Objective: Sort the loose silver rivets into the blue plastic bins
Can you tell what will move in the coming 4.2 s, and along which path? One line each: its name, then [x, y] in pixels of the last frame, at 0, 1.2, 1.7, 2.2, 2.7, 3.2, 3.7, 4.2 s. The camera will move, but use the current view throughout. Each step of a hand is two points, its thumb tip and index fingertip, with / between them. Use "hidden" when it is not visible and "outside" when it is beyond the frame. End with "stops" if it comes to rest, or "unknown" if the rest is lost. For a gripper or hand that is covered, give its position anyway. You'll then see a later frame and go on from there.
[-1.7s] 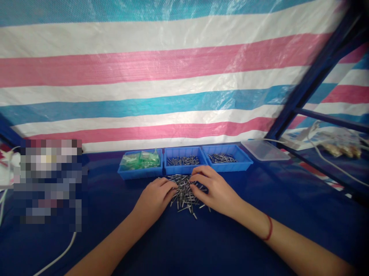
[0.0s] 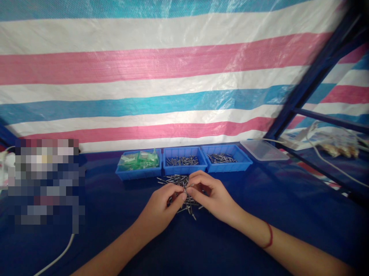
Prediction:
silver rivet: [185, 190] [222, 153] hidden hidden hidden hidden hidden hidden
silver rivet: hidden hidden hidden [179, 182] [186, 188] [187, 189] [184, 188] [204, 159]
left hand: [186, 195]/[186, 199] [166, 191]/[170, 186] [168, 196]/[170, 194] [173, 183]/[177, 181] [183, 194]/[185, 191] [186, 195]/[189, 199] [182, 191]/[182, 190] [176, 189]/[178, 184]
right hand: [189, 190]/[189, 191] [226, 151]/[228, 150] [200, 173]/[197, 171] [190, 187]/[189, 184] [189, 189]/[192, 191] [189, 188]/[192, 194] [188, 190]/[187, 192] [209, 163]/[208, 166]

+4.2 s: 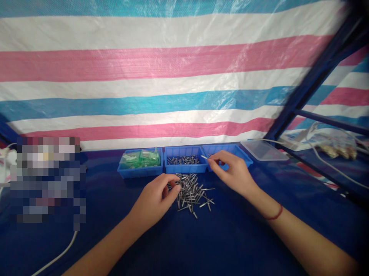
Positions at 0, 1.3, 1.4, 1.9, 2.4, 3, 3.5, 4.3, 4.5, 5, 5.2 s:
silver rivet: hidden [186, 187] [186, 188] [187, 189] [187, 185] [202, 161] hidden hidden hidden hidden hidden
left hand: [178, 187]/[180, 182] [184, 192]/[185, 197] [185, 192]/[186, 198] [185, 193]/[188, 199] [180, 188]/[183, 187] [183, 193]/[187, 185] [185, 208]/[186, 197] [174, 186]/[181, 184] [177, 185]/[183, 182] [174, 180]/[174, 183] [174, 181]/[174, 183]
right hand: [210, 162]/[209, 165] [190, 186]/[191, 189] [190, 187]/[191, 191] [191, 189]/[190, 191] [192, 187]/[190, 187] [209, 165]/[206, 165] [224, 151]/[223, 149] [190, 191]/[186, 185] [179, 195]/[177, 195] [176, 187]/[172, 187] [177, 187]/[172, 190]

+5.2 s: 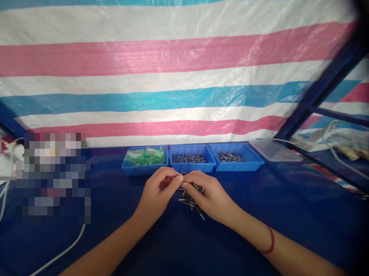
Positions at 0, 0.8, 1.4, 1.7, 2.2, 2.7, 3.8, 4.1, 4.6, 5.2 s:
silver rivet: hidden hidden hidden hidden [184, 181] [186, 181] [188, 178] [213, 154] hidden hidden
left hand: [180, 179]/[180, 181] [182, 182]/[184, 180] [170, 192]/[171, 191] [172, 189]/[172, 192] [182, 184]/[184, 184] [184, 183]/[185, 183] [181, 179]/[182, 181] [181, 186]/[180, 179] [176, 193]/[176, 196] [183, 182]/[184, 186]
right hand: [184, 186]/[178, 188] [192, 177]/[190, 180] [212, 158]/[210, 155] [192, 181]/[190, 181] [184, 190]/[181, 192] [183, 190]/[183, 195] [191, 182]/[191, 184] [216, 155]/[213, 156] [208, 161]/[205, 159] [186, 190]/[186, 197]

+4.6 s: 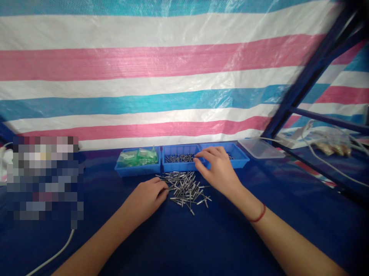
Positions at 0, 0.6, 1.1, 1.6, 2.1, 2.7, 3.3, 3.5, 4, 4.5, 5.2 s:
silver rivet: hidden hidden hidden hidden hidden hidden [186, 167] [188, 166] [187, 172] [185, 168] [211, 150]
left hand: [167, 191]/[168, 195] [173, 181]/[174, 184] [175, 183]/[176, 185] [172, 180]/[173, 182] [174, 183]/[177, 182] [173, 193]/[173, 194] [182, 167]/[185, 165] [187, 166]/[190, 165] [186, 171]/[188, 171] [182, 170]/[183, 167] [179, 174]/[181, 170]
right hand: [197, 160]/[195, 158] [176, 188]/[175, 195] [180, 190]/[179, 198] [180, 182]/[178, 185] [186, 176]/[183, 179] [199, 160]/[197, 156] [186, 176]/[183, 174] [189, 174]/[186, 173] [185, 178]/[185, 185] [190, 171]/[188, 170] [212, 153]/[209, 151]

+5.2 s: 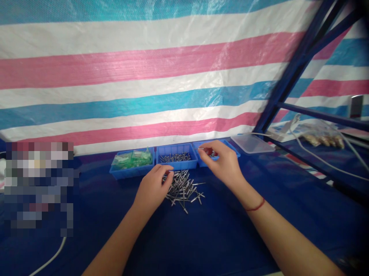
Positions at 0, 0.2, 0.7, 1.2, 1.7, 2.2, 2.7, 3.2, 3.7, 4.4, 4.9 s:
silver rivet: hidden hidden hidden hidden [173, 171] [179, 168] [181, 171] [180, 171] [174, 170] [202, 152] hidden
left hand: [172, 174]/[174, 170] [167, 178]/[170, 178] [172, 183]/[171, 185] [167, 183]/[171, 179] [171, 166]/[171, 160] [178, 172]/[179, 167] [183, 176]/[186, 178] [182, 176]/[181, 175] [177, 171]/[176, 170] [164, 182]/[169, 184] [169, 181]/[169, 184]
right hand: [202, 152]/[199, 150] [211, 149]/[208, 145] [192, 164]/[186, 162] [187, 169]/[183, 171] [176, 179]/[175, 180] [182, 167]/[181, 169] [181, 169]/[181, 173] [182, 169]/[182, 172] [181, 171]/[181, 173] [207, 149]/[206, 151] [187, 167]/[185, 170]

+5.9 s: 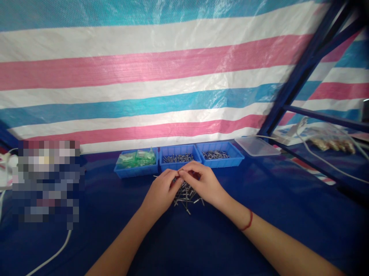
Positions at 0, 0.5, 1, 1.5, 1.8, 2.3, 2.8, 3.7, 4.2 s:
silver rivet: [179, 173] [177, 170] [191, 156] hidden hidden hidden hidden hidden hidden
silver rivet: hidden hidden hidden hidden hidden [180, 174] [181, 175] [188, 160] hidden
left hand: [182, 179]/[182, 184] [175, 173]/[176, 173] [179, 175]/[178, 167] [175, 184]/[181, 184] [177, 182]/[178, 184] [182, 179]/[183, 180] [183, 180]/[184, 183] [179, 177]/[182, 175] [172, 185]/[179, 183]
right hand: [182, 173]/[179, 177] [183, 171]/[181, 171] [197, 160]/[194, 161] [207, 155]/[207, 150] [197, 161]/[195, 159] [183, 173]/[181, 175] [184, 173]/[181, 175] [195, 164]/[192, 167] [211, 151]/[211, 153]

